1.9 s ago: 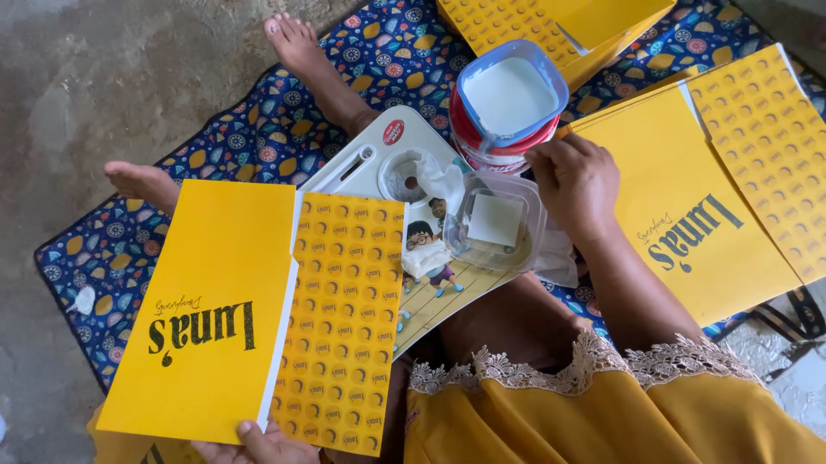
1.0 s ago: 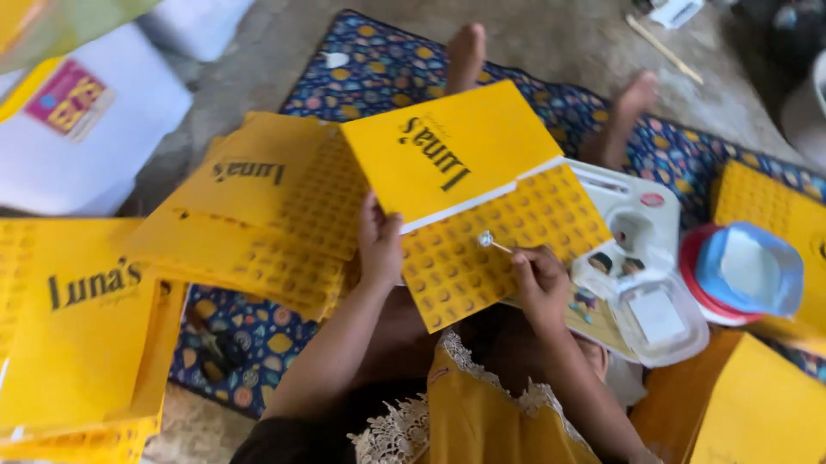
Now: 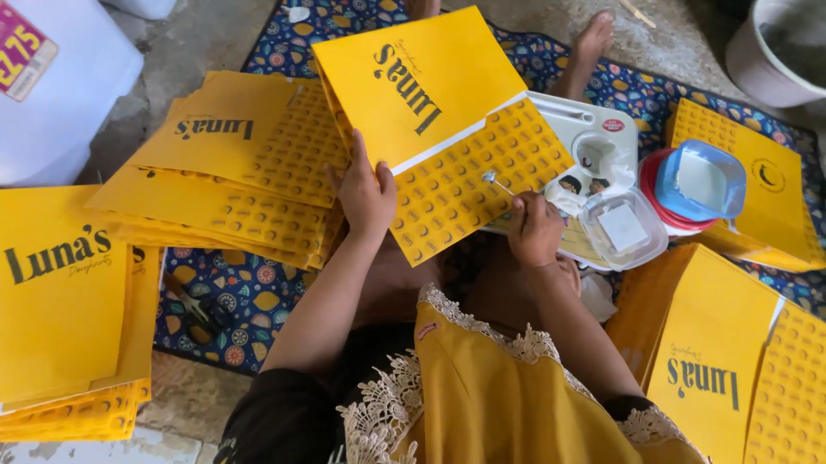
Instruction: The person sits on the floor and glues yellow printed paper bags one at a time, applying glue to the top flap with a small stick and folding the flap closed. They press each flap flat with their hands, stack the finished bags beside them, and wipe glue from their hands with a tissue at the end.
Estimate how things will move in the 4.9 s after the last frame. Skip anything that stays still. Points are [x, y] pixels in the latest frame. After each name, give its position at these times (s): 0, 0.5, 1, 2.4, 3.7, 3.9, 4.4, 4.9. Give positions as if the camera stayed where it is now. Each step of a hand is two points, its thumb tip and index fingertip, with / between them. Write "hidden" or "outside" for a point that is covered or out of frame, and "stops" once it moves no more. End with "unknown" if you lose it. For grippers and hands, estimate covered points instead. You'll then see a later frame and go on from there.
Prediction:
yellow Luna's paper bag: [441, 131] [438, 135] [450, 120] [450, 142] [435, 112] [439, 108] [446, 119] [453, 130]
small glue applicator stick: [503, 187] [510, 179] [512, 165] [555, 156] [699, 197] [721, 204] [727, 180] [723, 178]
white cartoon lap table: [574, 174] [574, 174] [574, 174] [574, 174] [565, 184] [587, 178] [587, 166] [601, 169]
left hand: [380, 165]/[355, 133] [380, 162]/[372, 129] [383, 145]/[378, 115] [393, 152]/[380, 129] [373, 142]/[363, 121] [375, 143]/[369, 127] [380, 150]/[376, 132] [390, 167]/[380, 145]
right hand: [517, 201]/[516, 202] [524, 194]/[523, 197] [525, 184]/[530, 185] [568, 176]/[564, 180] [699, 224]/[689, 231] [706, 222]/[687, 220] [705, 204]/[690, 206] [674, 162]/[663, 165]

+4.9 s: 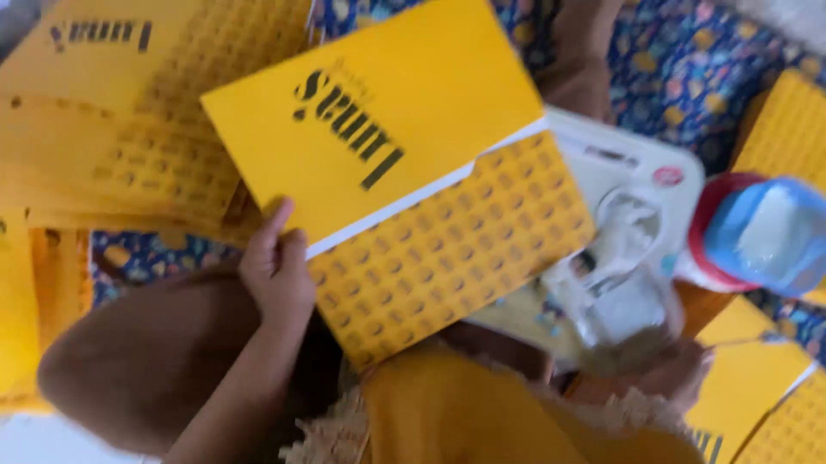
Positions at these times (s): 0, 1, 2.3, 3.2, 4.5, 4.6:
yellow Luna's paper bag: [400, 174] [348, 180] [335, 180] [335, 181] [343, 171] [349, 169]
small glue applicator stick: [742, 342] [473, 191] [348, 258] [316, 276] [361, 242] [389, 223]
white cartoon lap table: [600, 238] [576, 213] stops
right hand: [694, 280]/[677, 282] [474, 215]/[461, 216] [368, 267]/[364, 261] [348, 278]/[337, 274] [391, 251]/[379, 248] [415, 237]/[405, 231]

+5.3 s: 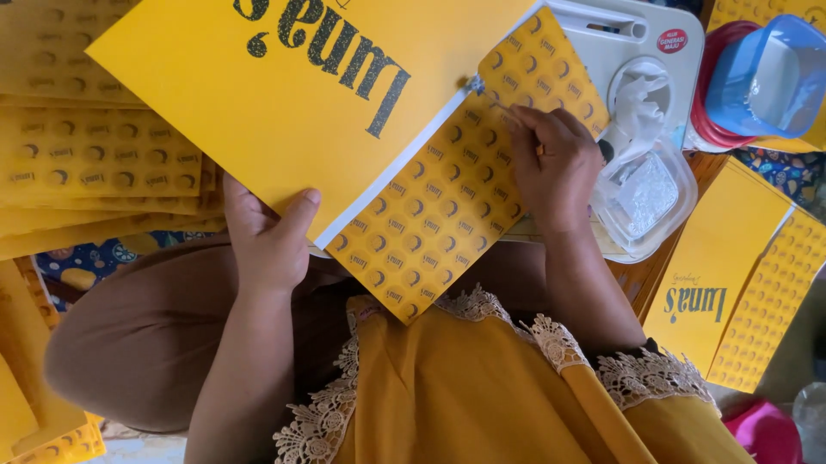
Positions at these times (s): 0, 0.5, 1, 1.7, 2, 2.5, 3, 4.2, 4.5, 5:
small glue applicator stick: [494, 101] [505, 90] [470, 125] [396, 205] [405, 200] [345, 248] [381, 219] [350, 246] [435, 160] [435, 159]
right hand: [524, 116]/[514, 111] [532, 108]/[524, 103] [502, 139]/[496, 138] [432, 216]/[420, 209] [438, 210]/[431, 208] [381, 250]/[375, 247] [417, 225]/[404, 220] [387, 243]/[378, 240] [470, 173]/[459, 169] [468, 172]/[464, 169]

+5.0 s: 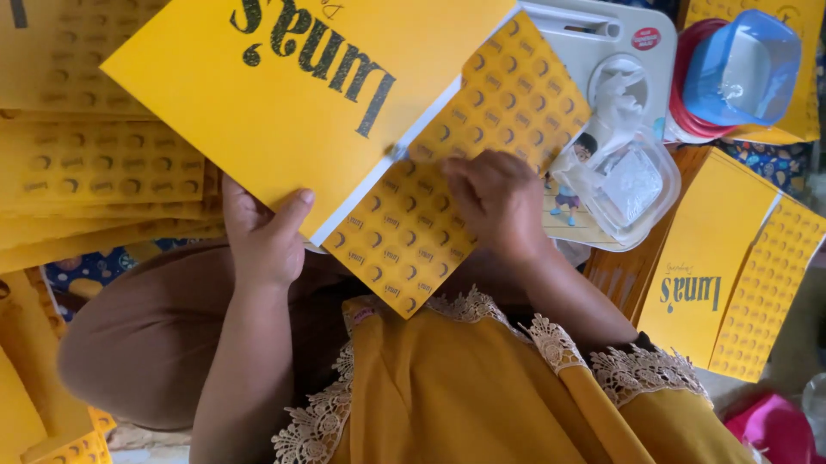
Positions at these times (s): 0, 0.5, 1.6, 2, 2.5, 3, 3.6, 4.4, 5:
yellow Luna's paper bag: [355, 110] [359, 111] [333, 123] [332, 122] [328, 124] [335, 109] [375, 108] [380, 107] [403, 88]
small glue applicator stick: [421, 159] [494, 89] [325, 248] [322, 259] [321, 252] [415, 232] [520, 216] [768, 202] [761, 155]
white cartoon lap table: [594, 110] [594, 110] [594, 110] [594, 110] [594, 110] [594, 110] [594, 110] [594, 110] [574, 119]
left hand: [310, 198]/[270, 161] [306, 200]/[268, 159] [282, 190]/[250, 163] [281, 191]/[250, 166] [279, 189]/[248, 165] [281, 195]/[236, 165] [283, 186]/[275, 159] [266, 166]/[231, 131] [271, 152]/[252, 109]
right hand: [453, 169]/[449, 166] [519, 102]/[512, 100] [366, 245]/[356, 245] [363, 257]/[349, 257] [364, 253]/[350, 250] [437, 236]/[431, 226] [530, 223]/[530, 212] [759, 224]/[736, 224] [749, 172]/[731, 178]

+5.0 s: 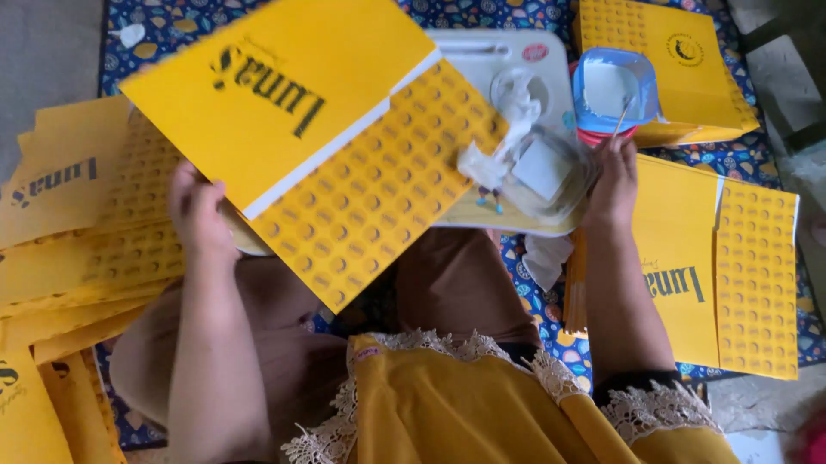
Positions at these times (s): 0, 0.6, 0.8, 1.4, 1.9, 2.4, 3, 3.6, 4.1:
yellow Luna's paper bag: [316, 135] [302, 107] [296, 142] [307, 160] [302, 153] [311, 155] [311, 149] [305, 149] [288, 146]
small glue applicator stick: [621, 121] [619, 102] [599, 108] [596, 110] [590, 120] [600, 118] [569, 142] [592, 130] [589, 131]
white cartoon lap table: [465, 135] [457, 119] [439, 142] [442, 157] [439, 164] [438, 156] [434, 157] [463, 147] [485, 127]
left hand: [222, 188]/[209, 163] [198, 169]/[197, 138] [198, 214]/[194, 183] [237, 235]/[215, 213] [243, 234]/[221, 210] [214, 237]/[204, 213] [230, 223]/[216, 187] [268, 242]/[255, 209] [268, 237]/[251, 189]
right hand: [620, 137]/[609, 146] [611, 130]/[603, 133] [597, 132]/[586, 139] [600, 129]/[590, 136] [596, 135]/[585, 143] [597, 132]/[588, 135] [573, 155]/[572, 150] [594, 148]/[596, 148] [594, 147]/[593, 149]

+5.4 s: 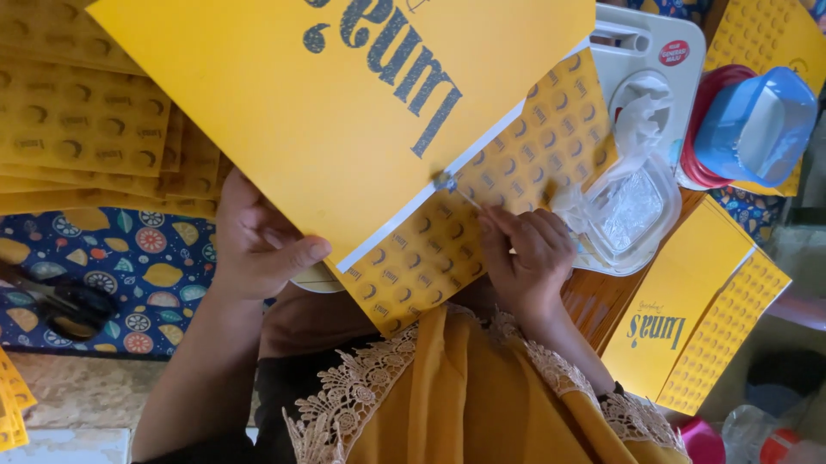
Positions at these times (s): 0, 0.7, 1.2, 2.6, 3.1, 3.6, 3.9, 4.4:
yellow Luna's paper bag: [381, 116] [381, 106] [391, 113] [388, 153] [406, 112] [400, 145] [385, 155] [377, 176]
small glue applicator stick: [463, 196] [564, 133] [505, 169] [313, 363] [664, 231] [627, 294] [585, 367] hidden
crumpled white tissue: [573, 209] [573, 209] [573, 209] [573, 209] [573, 209] [568, 222] [378, 303] [276, 320]
left hand: [321, 247]/[286, 162] [315, 242]/[287, 162] [322, 242]/[286, 165] [326, 245]/[277, 177] [341, 212]/[304, 158] [348, 224]/[292, 162] [333, 234]/[299, 183] [332, 235]/[327, 208]
right hand: [486, 215]/[488, 209] [575, 160]/[573, 152] [525, 193]/[525, 187] [366, 320]/[357, 311] [656, 256]/[669, 243] [565, 219]/[578, 218] [396, 281]/[385, 309] [286, 314]/[285, 315]

